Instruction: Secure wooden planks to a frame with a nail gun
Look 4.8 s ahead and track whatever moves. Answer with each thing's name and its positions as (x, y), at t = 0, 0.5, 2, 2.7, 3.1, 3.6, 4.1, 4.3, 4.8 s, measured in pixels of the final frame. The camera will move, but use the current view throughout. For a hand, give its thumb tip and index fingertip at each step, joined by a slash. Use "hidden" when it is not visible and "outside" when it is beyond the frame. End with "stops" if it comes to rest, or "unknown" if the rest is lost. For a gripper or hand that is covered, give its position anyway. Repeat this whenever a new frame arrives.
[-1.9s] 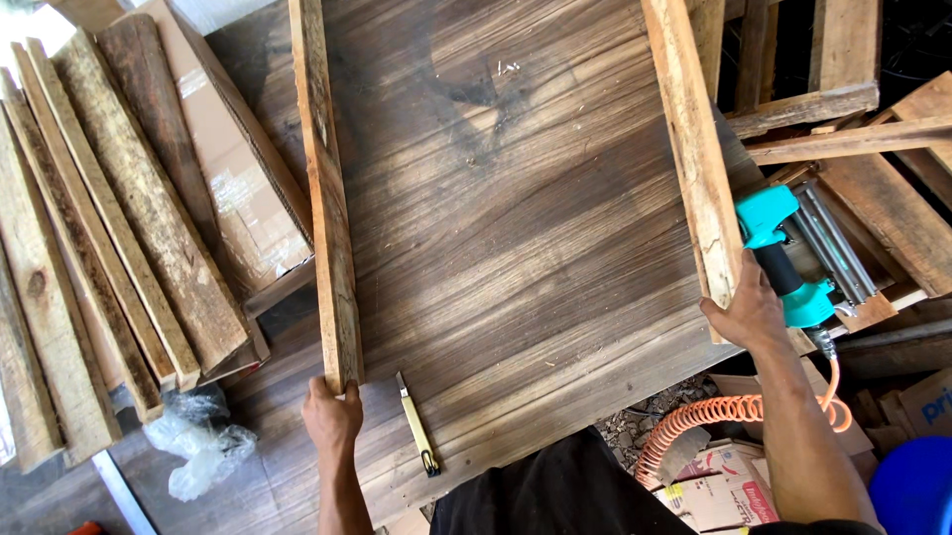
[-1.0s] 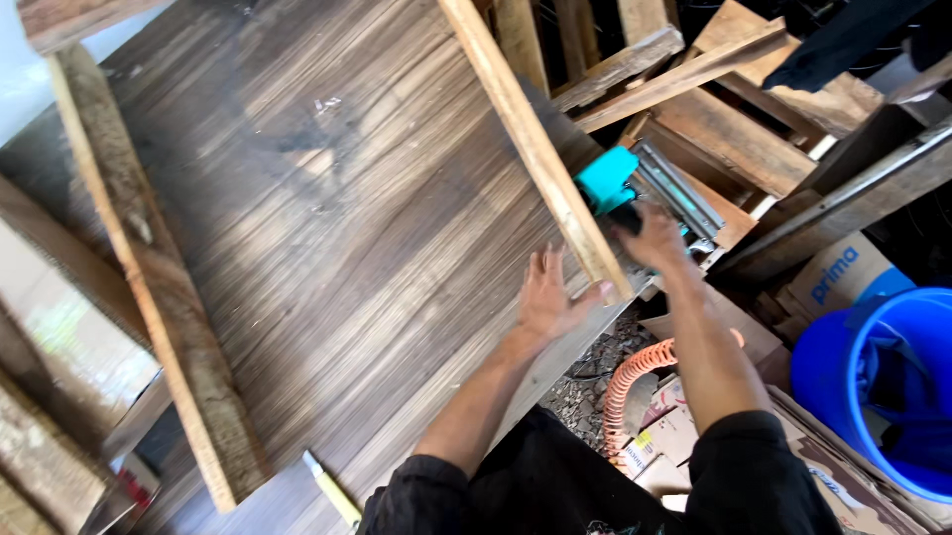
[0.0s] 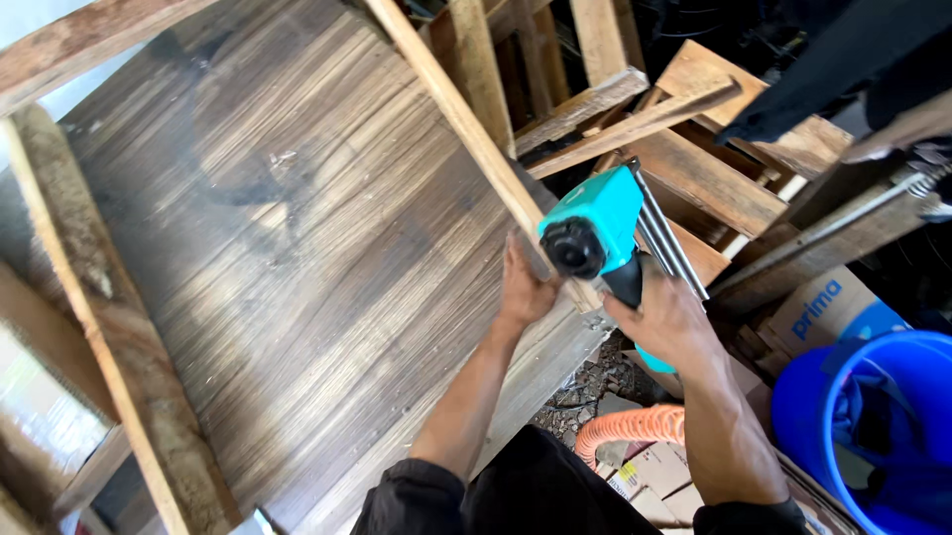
pale wooden plank: (464, 126) (477, 195) stops
teal pneumatic nail gun with orange hose: (622, 253) (366, 424) outside stops
wide mottled wooden plank: outside outside outside (62, 462) (311, 453) (281, 493) (291, 490) (271, 512) (265, 517)
left hand: (566, 272)/(508, 228) (282, 466)/(295, 430) outside outside outside (194, 531)/(188, 521) (200, 523)/(197, 511) stops
right hand: (601, 299)/(632, 290) (413, 457)/(418, 428) (50, 529)/(69, 509) (136, 511)/(142, 475) (285, 454)/(305, 433) (285, 476)/(295, 475) outside/(191, 521) outside/(165, 509) outside/(167, 516)

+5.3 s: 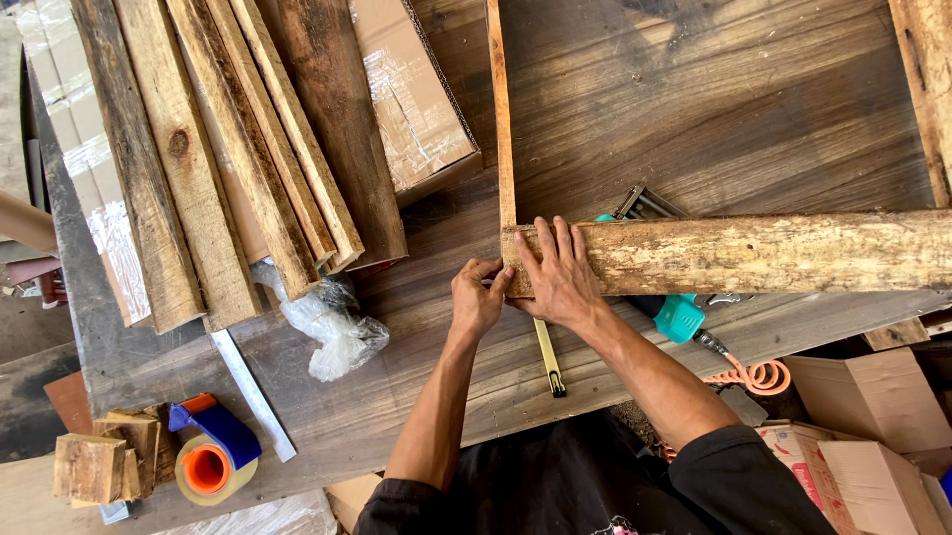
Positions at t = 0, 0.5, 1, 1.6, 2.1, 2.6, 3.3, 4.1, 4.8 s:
teal pneumatic nail gun with orange hose: (666, 303) (666, 303) (671, 302) (680, 338) (787, 363) (620, 191) (582, 125) (585, 103) (611, 175)
wide mottled wooden plank: (744, 254) (751, 254) (800, 249) (823, 258) (788, 264) (739, 251) (708, 244) (701, 234) (721, 249)
left hand: (508, 270)/(504, 260) (512, 270)/(503, 262) (512, 270)/(505, 264) (502, 269)/(496, 271) (507, 268)/(503, 276) (510, 271)/(507, 282) (512, 272)/(480, 269) (516, 274)/(467, 274) (516, 273)/(467, 271)
right hand: (513, 303)/(517, 240) (521, 318)/(523, 272) (609, 313)/(630, 295) (642, 362)/(652, 331) (783, 418)/(755, 374) (636, 246)/(667, 230) (591, 174)/(602, 157) (596, 159)/(615, 142) (643, 212)/(647, 197)

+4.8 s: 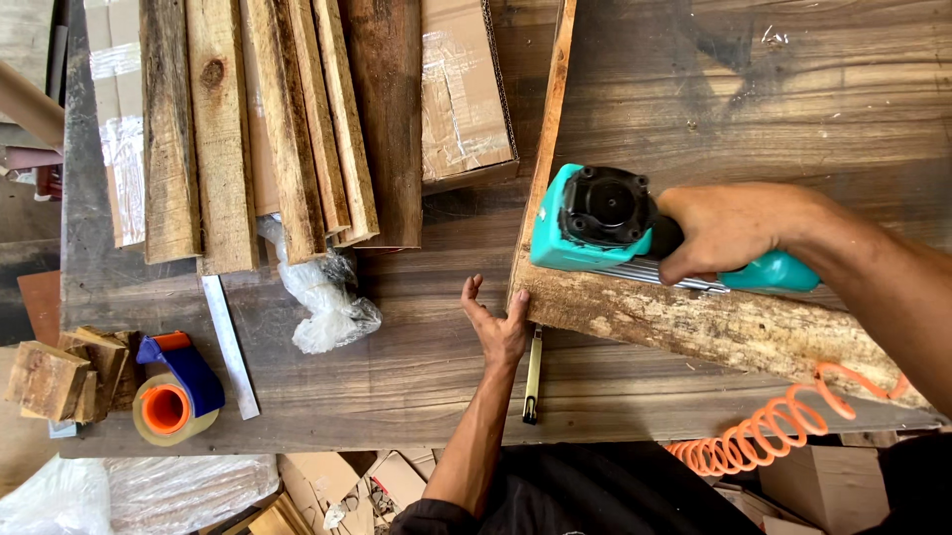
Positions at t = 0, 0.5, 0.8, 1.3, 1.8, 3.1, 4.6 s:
teal pneumatic nail gun with orange hose: (652, 235) (604, 260) (600, 267) (626, 288) (600, 303) (590, 308) (578, 351)
wide mottled wooden plank: (736, 330) (729, 330) (731, 329) (793, 336) stops
left hand: (521, 293)/(472, 276) (534, 294)/(469, 273) (535, 297)/(469, 272) (488, 283)/(456, 259) (552, 336)/(543, 240) (553, 350)/(537, 261) (535, 398)/(527, 300)
right hand: (671, 276)/(679, 262) (618, 304)/(630, 294) (615, 308)/(621, 291) (636, 336)/(647, 322) (605, 343)/(619, 327) (605, 349)/(608, 325) (594, 379)/(591, 351)

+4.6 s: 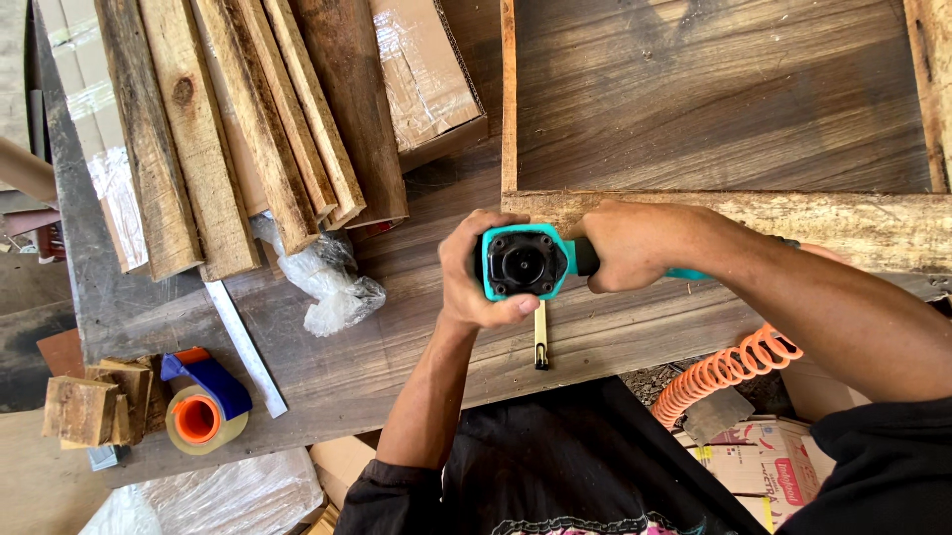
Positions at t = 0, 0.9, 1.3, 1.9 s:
pale wooden plank: (933, 82) (933, 82) (933, 82) outside
teal pneumatic nail gun with orange hose: (573, 260) (834, 238) outside outside
left hand: (539, 304)/(516, 219) (813, 200)/(803, 123) outside outside
right hand: (593, 285)/(587, 265) (799, 274)/(818, 225) outside outside

